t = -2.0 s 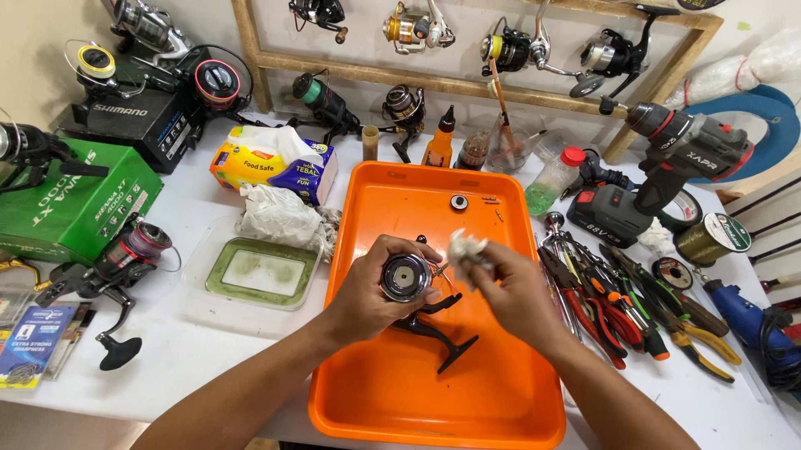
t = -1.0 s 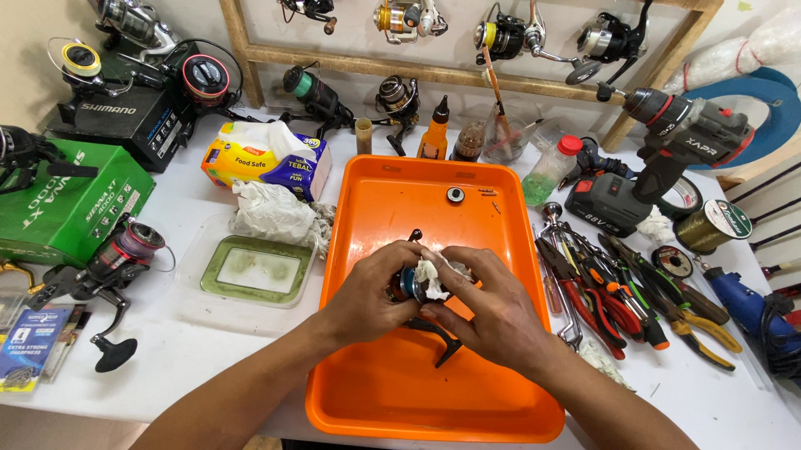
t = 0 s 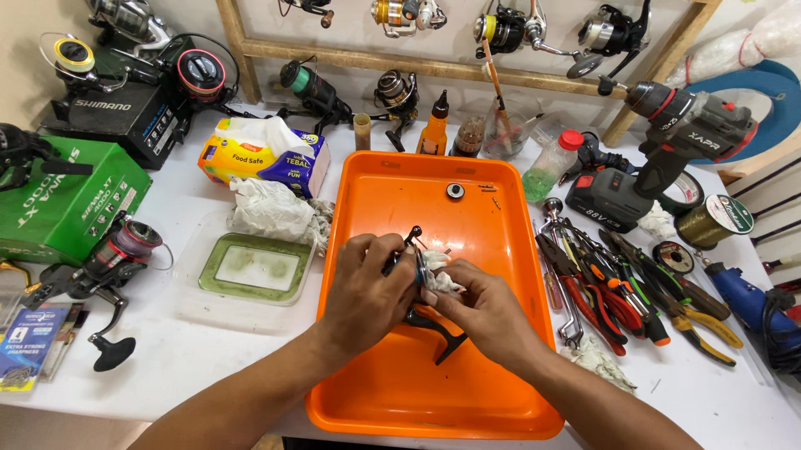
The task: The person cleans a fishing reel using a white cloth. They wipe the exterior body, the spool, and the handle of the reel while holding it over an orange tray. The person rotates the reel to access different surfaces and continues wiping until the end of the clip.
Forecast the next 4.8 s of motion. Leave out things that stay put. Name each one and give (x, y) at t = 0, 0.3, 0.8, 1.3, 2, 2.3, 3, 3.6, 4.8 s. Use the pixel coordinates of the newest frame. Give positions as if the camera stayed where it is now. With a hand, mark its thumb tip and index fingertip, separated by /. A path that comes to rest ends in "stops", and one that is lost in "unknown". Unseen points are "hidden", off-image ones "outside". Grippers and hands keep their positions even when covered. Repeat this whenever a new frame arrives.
reel spool with blue line: (408, 270) (395, 254) (407, 260) (416, 256) (426, 255) (428, 261) (427, 260) (427, 266) (420, 282)
small white wiping cloth: (438, 274) (443, 273) (462, 270) (461, 288) (432, 290) (442, 288) (448, 296) (453, 302) hidden
left hand: (416, 268)/(413, 255) (396, 250)/(404, 246) (425, 281)/(409, 236) (410, 286)/(416, 235) (425, 292)/(414, 248) (430, 301)/(413, 253) (424, 297)/(416, 253) (406, 295)/(426, 250) (434, 329)/(423, 262)
right hand: (421, 295)/(417, 285) (443, 294)/(430, 295) (477, 269)/(462, 258) (464, 296)/(468, 275) (440, 300)/(442, 287) (447, 291)/(449, 284) (443, 285)/(439, 282) (434, 292)/(441, 282) (433, 333)/(431, 313)

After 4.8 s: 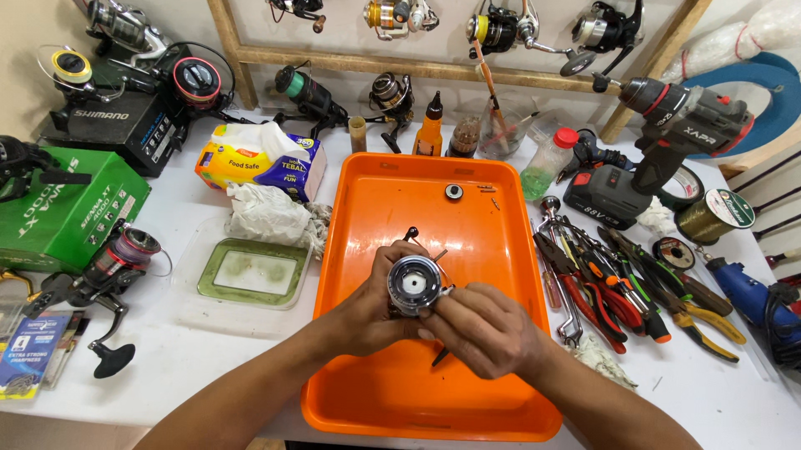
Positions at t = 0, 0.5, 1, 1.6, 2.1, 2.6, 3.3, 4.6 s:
left hand: (429, 330)/(417, 263) (417, 328)/(435, 255) (433, 334)/(426, 270) (436, 334)/(437, 240) (433, 319)/(430, 260) (433, 329)/(435, 247) (437, 338)/(433, 255) (435, 325)/(427, 246)
right hand: (428, 335)/(425, 315) (441, 308)/(437, 304) (437, 315)/(432, 312) (441, 296)/(433, 293) (435, 306)/(435, 298) (428, 311)/(426, 313) (423, 323)/(429, 316) (435, 300)/(427, 302)

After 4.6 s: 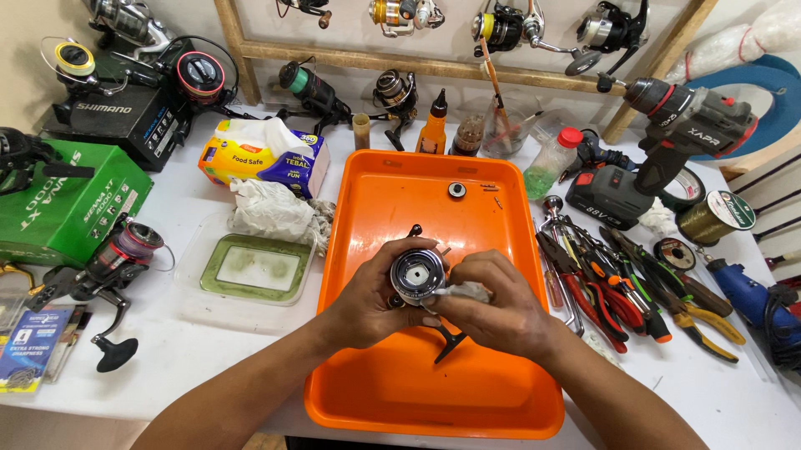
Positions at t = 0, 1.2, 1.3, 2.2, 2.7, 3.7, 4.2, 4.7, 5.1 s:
reel spool with blue line: (417, 276) (418, 271) (421, 276) (428, 286) (425, 263) (415, 263) (415, 253) stops
small white wiping cloth: (466, 291) (459, 283) (473, 272) (479, 278) (487, 270) (446, 290) (428, 299) (429, 292) (420, 282)
left hand: (438, 322)/(432, 244) (435, 313)/(426, 237) (439, 320)/(430, 241) (439, 335)/(438, 249) (415, 300)/(416, 229) (389, 255)/(397, 207) (391, 252)/(399, 213) (387, 244)/(397, 208) (399, 290)/(418, 223)
right hand: (439, 297)/(431, 299) (452, 292)/(443, 290) (458, 280)/(451, 276) (461, 284)/(455, 284) (471, 261)/(469, 251) (424, 290)/(427, 267) (424, 288)/(426, 277) (430, 283)/(427, 275) (432, 287)/(413, 276)

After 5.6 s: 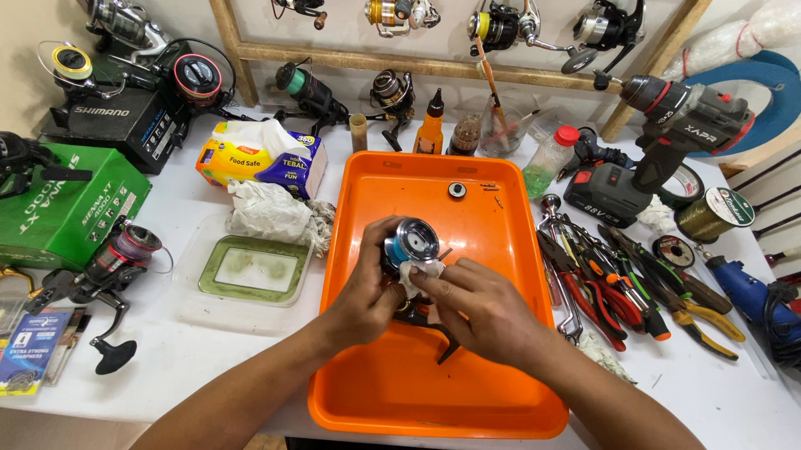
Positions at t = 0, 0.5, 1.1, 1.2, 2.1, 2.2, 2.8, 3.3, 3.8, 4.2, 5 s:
reel spool with blue line: (412, 245) (419, 256) (397, 296) (392, 296) (396, 330) (394, 327) (394, 272) (429, 266) (429, 272) (427, 276) (383, 232)
small white wiping cloth: (419, 274) (415, 287) (434, 296) (434, 292) (428, 292) (427, 289) (438, 269) (462, 271) (464, 275) (465, 273) (481, 284)
left hand: (404, 280)/(402, 220) (414, 288)/(413, 233) (382, 253)/(411, 253) (377, 252)/(407, 251) (360, 287)/(440, 250) (355, 286)/(440, 247) (357, 276)/(406, 238) (431, 296)/(427, 246) (434, 294)/(439, 250) (434, 292)/(433, 253) (402, 247)/(381, 213)
right hand: (433, 291)/(409, 279) (439, 290)/(413, 289) (439, 300)/(421, 316) (444, 299)/(423, 308) (446, 294)/(413, 304) (447, 290)/(414, 301) (457, 273)/(445, 272) (436, 285)/(450, 271) (429, 293)/(455, 265) (427, 294)/(449, 263) (476, 263)/(479, 254)

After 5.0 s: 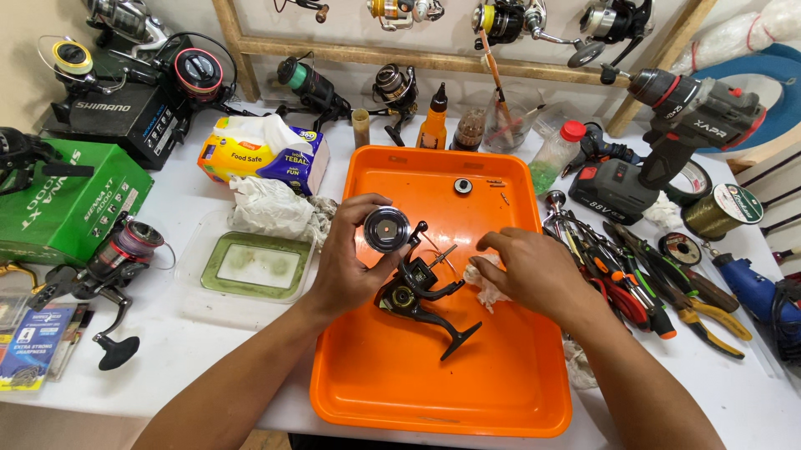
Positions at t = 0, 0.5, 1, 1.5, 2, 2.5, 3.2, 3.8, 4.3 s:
reel spool with blue line: (386, 229) (355, 211) (383, 240) (382, 231) (384, 233) (404, 257) (397, 260) (387, 255) (396, 264)
black spinning reel body: (414, 292) (405, 273) (391, 194) (390, 189) (385, 195) stops
red-handled needle-nose pliers: (591, 273) (591, 273) (591, 273) (591, 273) (591, 273) (579, 268) (517, 236) (432, 241) (439, 266)
left hand: (405, 244)/(384, 210) (384, 230)/(351, 194) (411, 254)/(391, 216) (413, 249)/(386, 216) (416, 253)/(395, 223) (427, 275)/(409, 238) (415, 273)/(410, 245) (410, 271)/(405, 235) (413, 278)/(411, 240)
right hand: (480, 260)/(483, 251) (445, 283)/(450, 268) (411, 221)/(416, 215) (417, 203)/(419, 185) (588, 239)/(601, 240) (599, 300)/(618, 312) (548, 240)/(525, 239) (473, 269)/(449, 209) (487, 285)/(447, 249)

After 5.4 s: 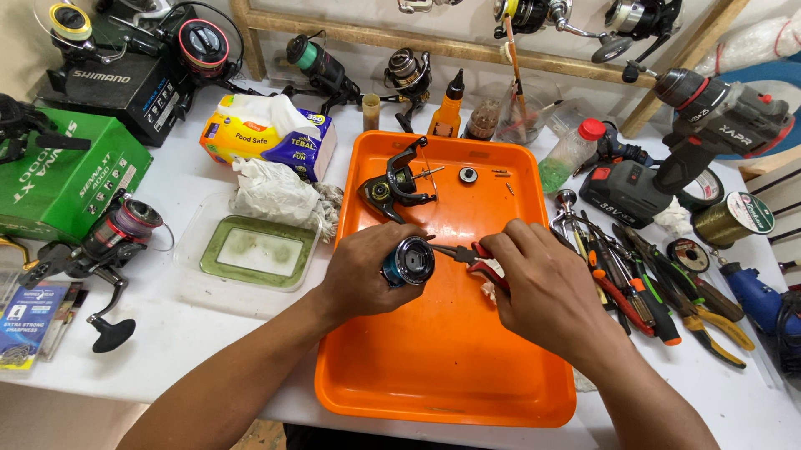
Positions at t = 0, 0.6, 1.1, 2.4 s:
red-handled needle-nose pliers: (476, 257) (459, 259) (466, 263) (451, 276)
left hand: (420, 275)/(421, 237) (422, 263)/(422, 225) (422, 272)/(428, 236) (425, 252)/(422, 227)
right hand: (490, 276)/(489, 252) (482, 266)/(469, 249) (477, 259)/(477, 258) (469, 282)/(462, 268)

